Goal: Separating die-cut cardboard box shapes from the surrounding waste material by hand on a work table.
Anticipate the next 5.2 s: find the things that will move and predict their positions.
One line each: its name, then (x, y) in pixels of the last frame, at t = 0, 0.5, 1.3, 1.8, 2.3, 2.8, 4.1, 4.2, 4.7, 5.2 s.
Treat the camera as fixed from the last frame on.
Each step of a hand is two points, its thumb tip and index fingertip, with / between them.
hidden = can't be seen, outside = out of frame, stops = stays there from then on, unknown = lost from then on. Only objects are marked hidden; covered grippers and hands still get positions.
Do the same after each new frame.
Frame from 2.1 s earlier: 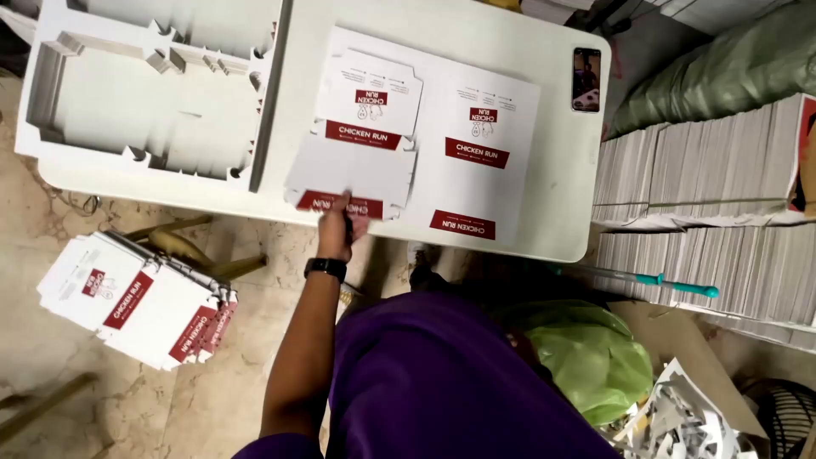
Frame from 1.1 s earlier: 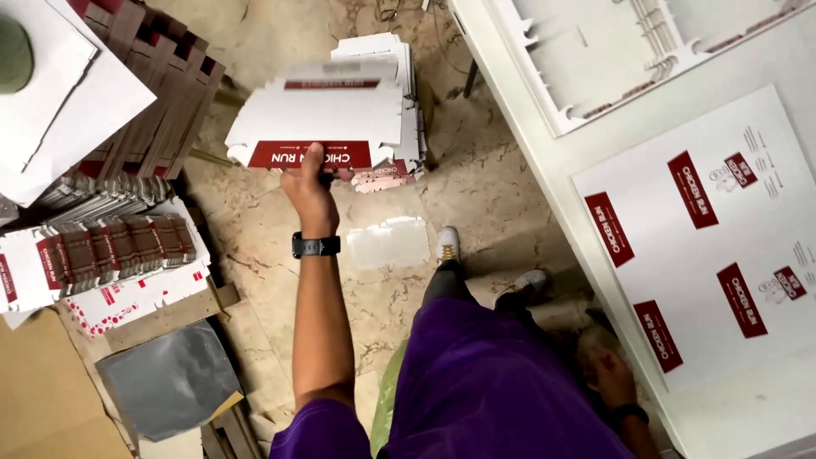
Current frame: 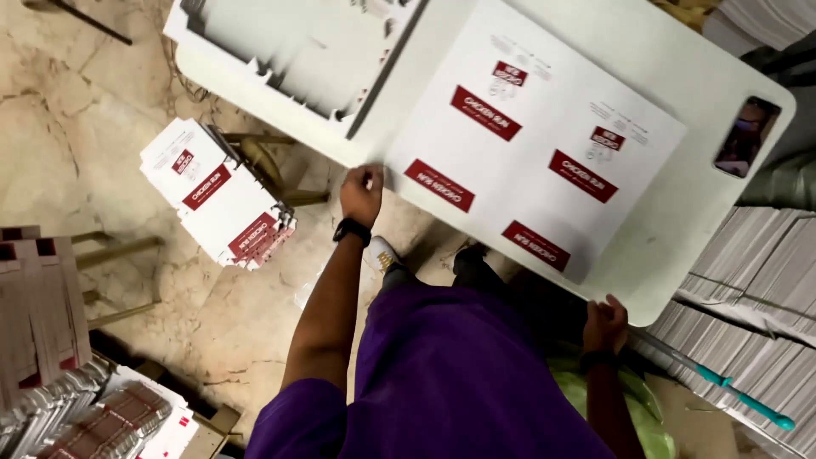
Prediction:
batch of printed cardboard sheets: (525, 150) (525, 150) (526, 147) (525, 146) (532, 147) (528, 145) (527, 143) (527, 142) (528, 144) (544, 144)
left hand: (380, 172)/(376, 172) (402, 162)/(384, 151) (390, 156)/(374, 150) (395, 154)/(373, 147) (401, 144)/(386, 142) (398, 151)/(386, 154) (381, 140)/(375, 136) (383, 143)/(376, 137) (395, 153)/(383, 144) (441, 141)/(424, 135)
right hand: (591, 303)/(609, 299) (581, 271)/(595, 266) (580, 263)/(595, 264) (580, 261)/(592, 262) (582, 261)/(595, 264) (580, 262)/(595, 262) stops

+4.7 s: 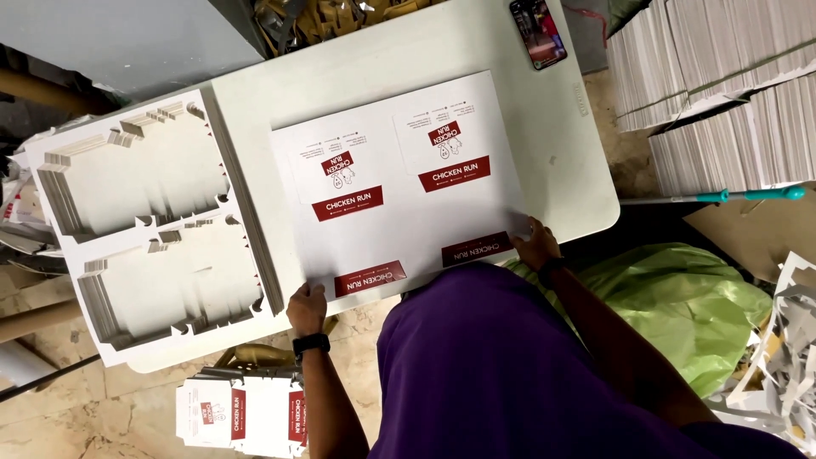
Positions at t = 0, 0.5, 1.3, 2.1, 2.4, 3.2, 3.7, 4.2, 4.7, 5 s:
batch of printed cardboard sheets: (402, 189) (405, 189) (409, 193) (402, 201) (398, 205) (389, 201) (387, 204) (390, 204) stops
left hand: (322, 287)/(312, 285) (326, 275)/(316, 277) (333, 281)/(303, 285) (330, 320)/(311, 304) (326, 317)/(305, 301) (443, 271)/(446, 278) (443, 279)/(442, 285) (451, 283)/(453, 284) (463, 271)/(458, 282) (483, 267)/(477, 264)
right hand: (510, 239)/(529, 220) (511, 239)/(529, 221) (533, 213)/(541, 211) (522, 264)/(519, 223) (508, 280)/(509, 230) (493, 248)/(481, 229) (466, 268)/(423, 224) (469, 252)/(423, 216) (472, 245)/(461, 214) (517, 255)/(511, 280)

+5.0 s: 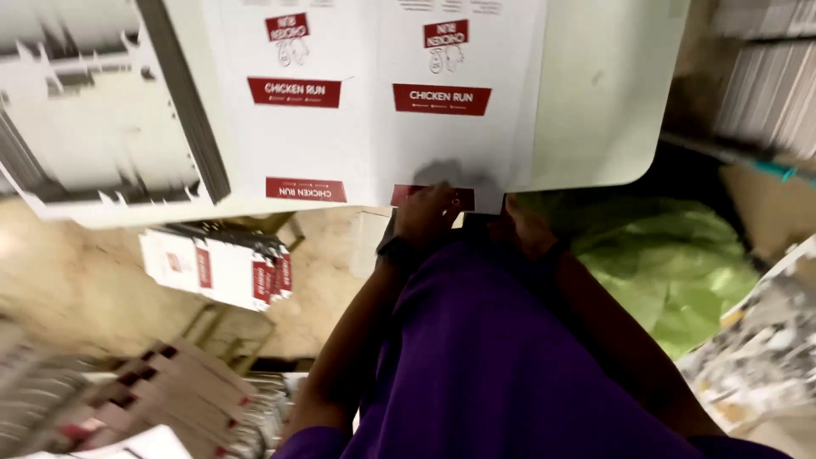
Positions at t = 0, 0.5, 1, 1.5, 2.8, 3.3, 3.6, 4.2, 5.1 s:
left hand: (459, 203)/(453, 198) (464, 200)/(495, 134) (464, 200)/(499, 132) (466, 202)/(499, 134) (478, 197)/(492, 133) (482, 202)/(500, 131) (478, 197)/(500, 130) (476, 73)/(444, 38) (517, 24)/outside
right hand: (506, 191)/(493, 212) (505, 200)/(470, 218) (496, 200)/(471, 209) (490, 204)/(465, 219) (475, 198)/(478, 227) (481, 198)/(482, 229) (504, 185)/(512, 190) (515, 35)/(538, 41) (521, 44)/(537, 61)

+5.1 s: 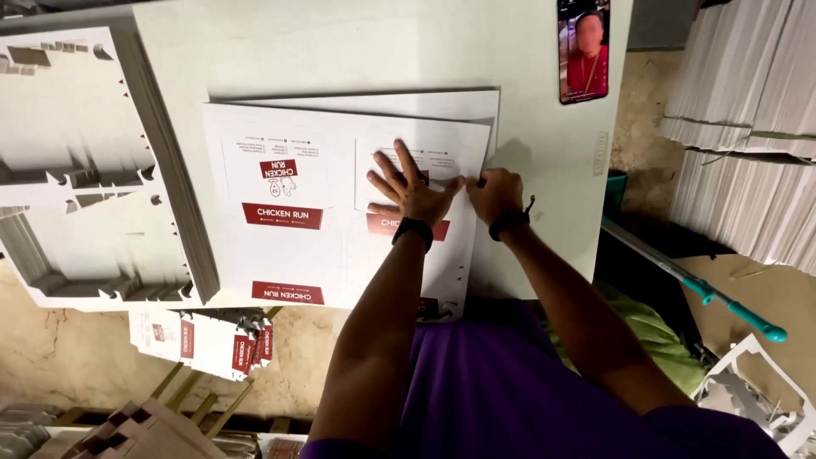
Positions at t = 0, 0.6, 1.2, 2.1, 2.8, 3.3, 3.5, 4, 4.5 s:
batch of printed cardboard sheets: (342, 214) (341, 216) (341, 214) (337, 216) (335, 215) (334, 214) (321, 224) (336, 214) (315, 214)
left hand: (461, 180)/(395, 140) (460, 184)/(396, 146) (456, 182)/(398, 145) (449, 234)/(420, 169) (451, 222)/(423, 168) (439, 221)/(417, 172) (373, 165)/(345, 132) (361, 141)/(354, 120) (342, 161)/(331, 158)
right hand: (471, 181)/(484, 196) (472, 143)/(490, 150) (433, 144)/(448, 140) (474, 174)/(458, 187) (486, 183)/(476, 221) (441, 187)/(444, 174) (418, 204)/(425, 192) (459, 214)/(501, 192) (348, 215)/(363, 235)

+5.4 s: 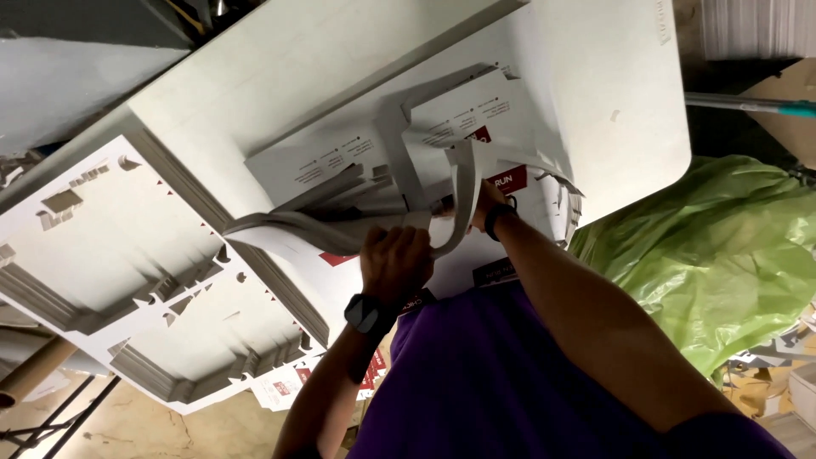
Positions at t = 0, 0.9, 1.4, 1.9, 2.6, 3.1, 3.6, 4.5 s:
batch of printed cardboard sheets: (376, 242) (385, 304) (418, 224) (415, 212) (434, 237) (432, 222) (432, 224) (425, 212)
die-cut Chicken Run box blanks: (491, 179) (484, 194) (488, 201) (493, 208) (498, 211) (499, 213) (497, 204) (495, 214)
left hand: (419, 247)/(417, 257) (436, 283)/(425, 298) (441, 292)/(431, 297) (439, 290)/(440, 294) (469, 303)/(474, 304) (466, 302)/(475, 307) (477, 299)/(488, 316) (495, 278)/(499, 287)
right hand: (437, 207)/(449, 206) (458, 276)/(484, 277) (457, 288)/(479, 282) (473, 289)/(492, 290) (477, 292)/(493, 283) (480, 304)/(496, 291) (474, 291)/(493, 282) (485, 307)/(512, 297)

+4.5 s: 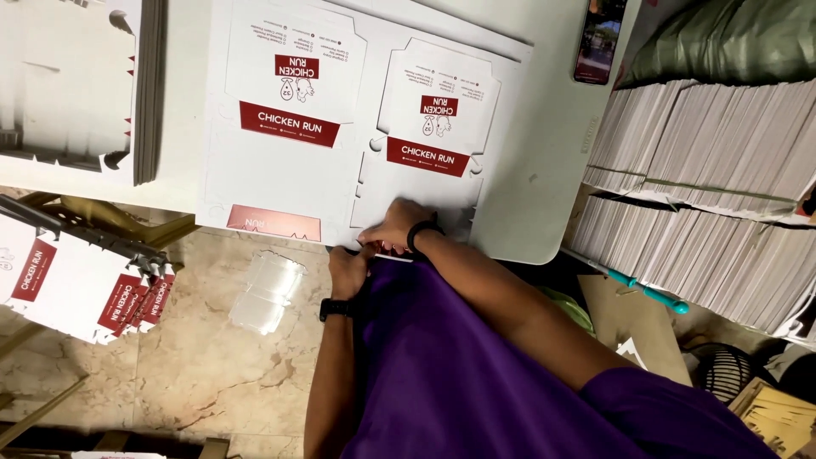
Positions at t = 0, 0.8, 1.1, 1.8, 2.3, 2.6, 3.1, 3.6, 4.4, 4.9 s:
batch of printed cardboard sheets: (360, 138) (362, 137) (362, 135) (361, 132) (361, 127) (380, 133) (390, 137) (405, 139) (418, 144) (395, 140)
die-cut Chicken Run box blanks: (428, 154) (431, 151) (431, 149) (434, 151) (434, 151) (434, 151) (434, 151) (418, 148) (474, 184) (598, 238)
left hand: (373, 245)/(371, 257) (337, 219)/(353, 253) (347, 224)/(353, 256) (333, 218)/(343, 242) (449, 258)/(440, 245) (459, 255)/(468, 240) (455, 274)/(471, 244) (454, 268)/(458, 235) (412, 253)/(420, 229) (454, 258)/(458, 239)
right hand: (358, 240)/(388, 249) (358, 238)/(391, 248) (365, 232)/(393, 240) (406, 221)/(408, 215) (461, 249)/(475, 243) (473, 251)/(487, 245) (470, 252)/(472, 227) (455, 242)/(465, 243) (513, 241)/(520, 263) (617, 297)/(617, 288)

